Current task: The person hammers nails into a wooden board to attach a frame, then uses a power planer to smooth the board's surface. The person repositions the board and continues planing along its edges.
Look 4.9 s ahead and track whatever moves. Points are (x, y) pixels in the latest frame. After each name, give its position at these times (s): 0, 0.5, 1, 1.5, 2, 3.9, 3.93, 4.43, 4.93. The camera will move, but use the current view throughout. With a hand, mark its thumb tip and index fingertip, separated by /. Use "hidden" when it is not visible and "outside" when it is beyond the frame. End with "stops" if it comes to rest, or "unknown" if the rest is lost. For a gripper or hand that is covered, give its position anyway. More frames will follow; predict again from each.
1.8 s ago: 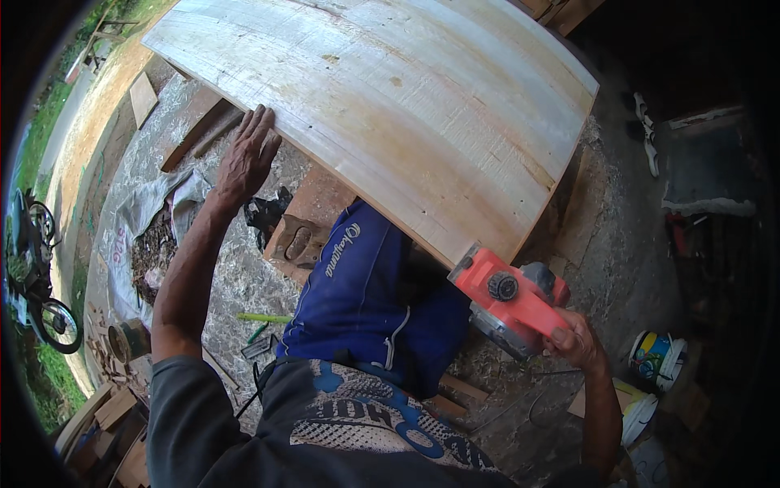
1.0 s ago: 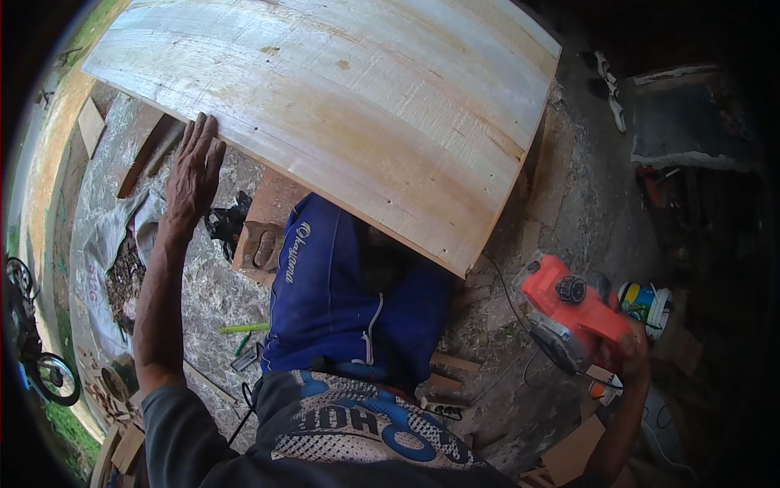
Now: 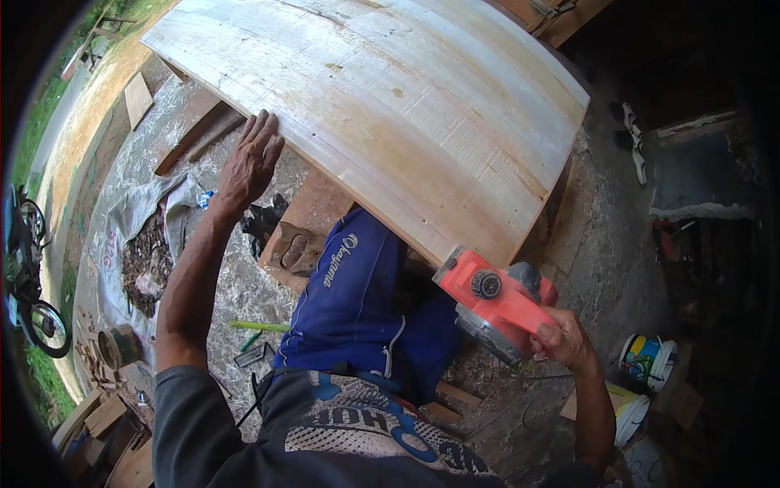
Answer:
red electric hand planer: (500, 305) (494, 299) (457, 263) (395, 204) (494, 301) (273, 123) (270, 122) (231, 100) (206, 82)
right hand: (541, 325)/(536, 338) (534, 324)/(530, 332) (502, 286)/(501, 302) (417, 199)/(434, 232) (535, 323)/(531, 335) (282, 82)/(306, 118) (278, 80)/(302, 115) (232, 53)/(254, 84) (201, 36)/(220, 60)

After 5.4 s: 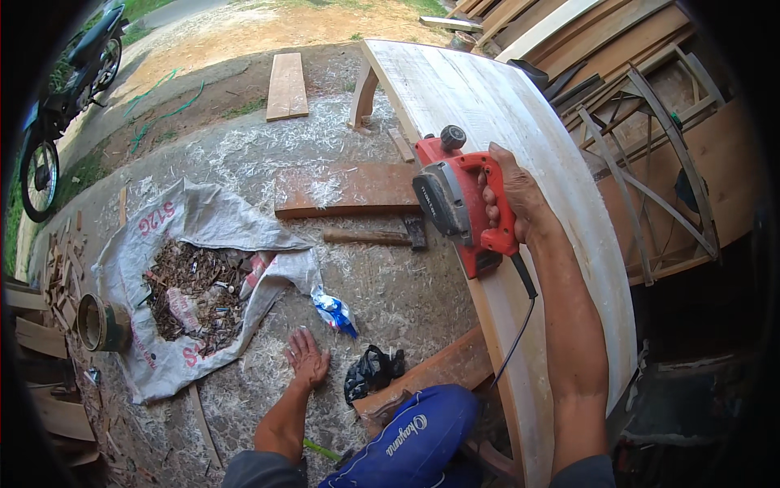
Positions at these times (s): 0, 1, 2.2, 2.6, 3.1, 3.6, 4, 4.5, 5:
red electric hand planer: (462, 199) (455, 170) (391, 59) (380, 45) (373, 33) (366, 28) (403, 29) (452, 64) (421, 42)
right hand: (495, 142)/(488, 180) (473, 128)/(467, 169) (404, 38)/(400, 68) (392, 22)/(390, 50) (382, 8)/(381, 33) (376, 3)/(375, 27) (439, 16)/(420, 43) (507, 46)/(474, 72) (452, 24)/(426, 48)

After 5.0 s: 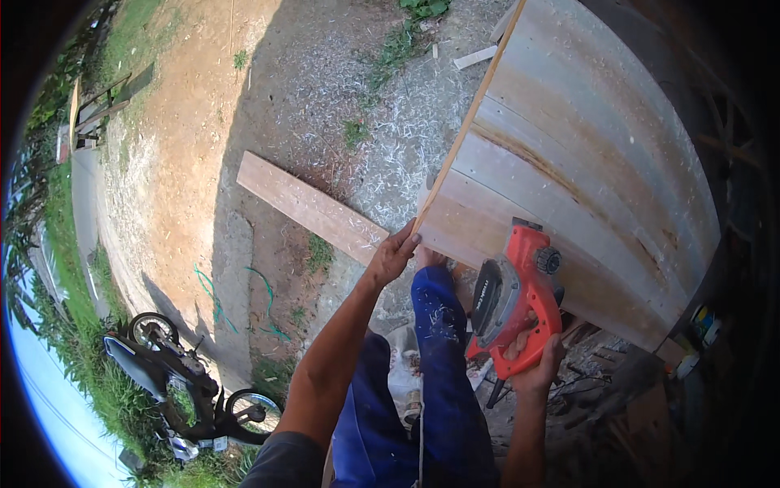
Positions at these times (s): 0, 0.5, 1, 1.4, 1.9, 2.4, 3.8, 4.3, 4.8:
red electric hand planer: (520, 299) (483, 288) (422, 234) (407, 264) (422, 241) (440, 206) (461, 140) (475, 112) (432, 212)
left hand: (419, 236)/(419, 217) (406, 236)/(412, 221) (295, 319)/(296, 304) (295, 309)/(294, 303) (297, 310)/(295, 305) (300, 310)/(297, 307) (302, 306)/(300, 306) (304, 304)/(301, 305) (305, 301)/(302, 298)
right hand: (561, 338)/(534, 315) (493, 327)/(478, 309) (429, 258)/(417, 257) (407, 297)/(399, 287) (426, 264)/(413, 265) (450, 220)/(444, 223) (484, 133)/(468, 148) (504, 90)/(482, 110) (434, 230)/(426, 234)

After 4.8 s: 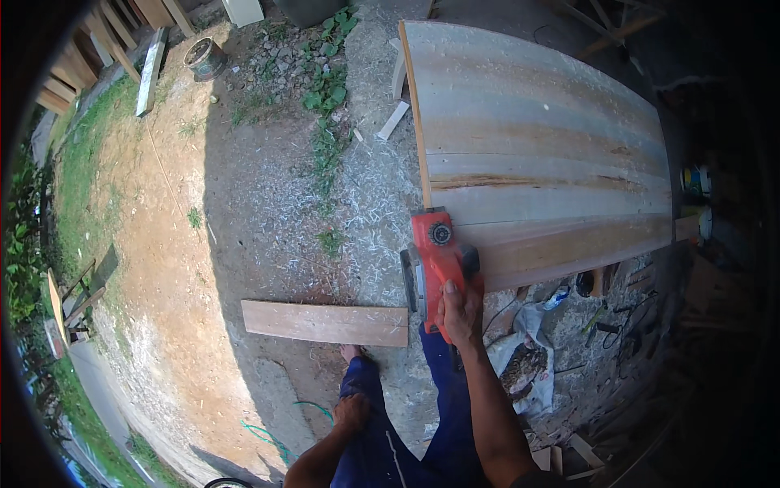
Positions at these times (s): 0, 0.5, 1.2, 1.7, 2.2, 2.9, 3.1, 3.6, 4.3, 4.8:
red electric hand planer: (439, 270) (432, 170) (408, 61) (427, 152) (440, 248) (427, 159) (433, 231) (438, 251) (413, 85) (490, 194)
left hand: (368, 401)/(364, 401) (379, 351)/(363, 323) (327, 308)/(321, 304) (336, 313)/(332, 311) (342, 320)/(335, 315) (336, 314)/(330, 312) (335, 317)/(329, 315) (334, 317)/(330, 314) (328, 307)/(324, 303) (429, 276)/(448, 246)
right hand: (449, 282)/(443, 289) (438, 165)/(433, 163) (420, 39)/(417, 63) (439, 152)/(434, 173) (445, 280)/(445, 268) (439, 157)/(440, 167) (445, 252)/(433, 263) (444, 274)/(434, 285) (425, 57)/(418, 82) (521, 201)/(505, 224)

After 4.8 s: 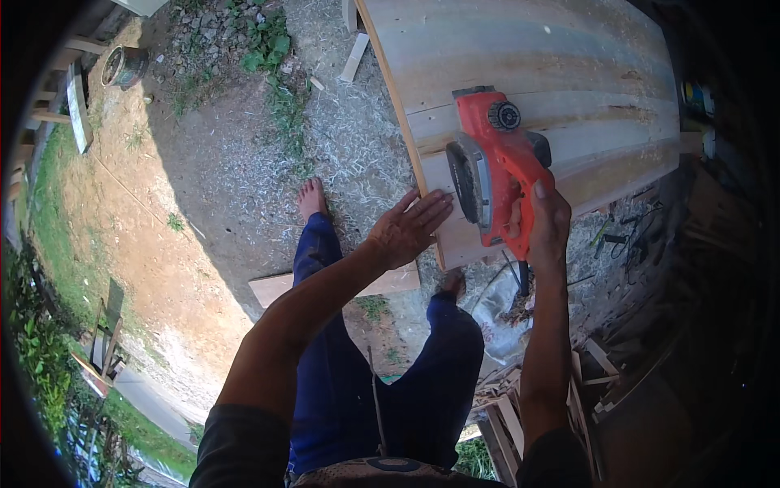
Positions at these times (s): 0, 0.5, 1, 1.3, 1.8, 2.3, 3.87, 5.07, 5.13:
red electric hand planer: (497, 166) (506, 253) (506, 261) (461, 281) (452, 278) (450, 258) (375, 31) outside outside
left hand: (434, 242)/(450, 208) (402, 173)/(421, 144) (408, 286)/(434, 264) (430, 263)/(389, 233) (452, 269)/(387, 229) unknown
right hand: (537, 180)/(517, 199) (525, 286)/(513, 275) (520, 296)/(507, 288) (471, 319)/(465, 300) (457, 318)/(457, 295) (458, 296)/(452, 287) (387, 6)/(384, 36) outside outside

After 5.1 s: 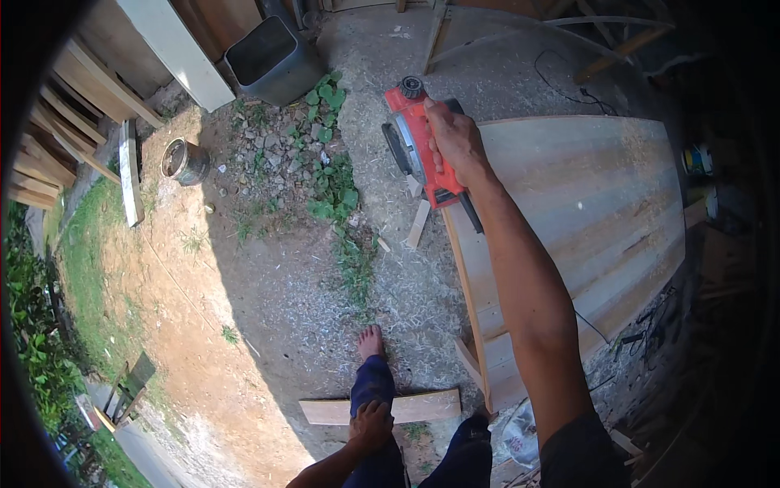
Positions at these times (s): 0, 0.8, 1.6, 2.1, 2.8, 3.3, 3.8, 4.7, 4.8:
red electric hand planer: (423, 142) (450, 211) (430, 130) (503, 307) (487, 347) (485, 348) (465, 260) (447, 148) (464, 178)
left hand: (392, 419)/(386, 407) (394, 418)/(388, 407) (387, 408)/(384, 394) (428, 164)/(422, 133) (424, 236)/(452, 210) (402, 172)/(428, 145) (387, 185)/(393, 150) (381, 417)/(380, 397) (382, 420)/(381, 401)
right hand: (427, 103)/(430, 132) (466, 196)/(461, 221) (447, 99)/(440, 130) (537, 339)/(514, 332) (505, 374)/(491, 378) (493, 381)/(492, 358) (473, 277)/(467, 263) (452, 118)/(446, 144) (480, 153)/(470, 178)

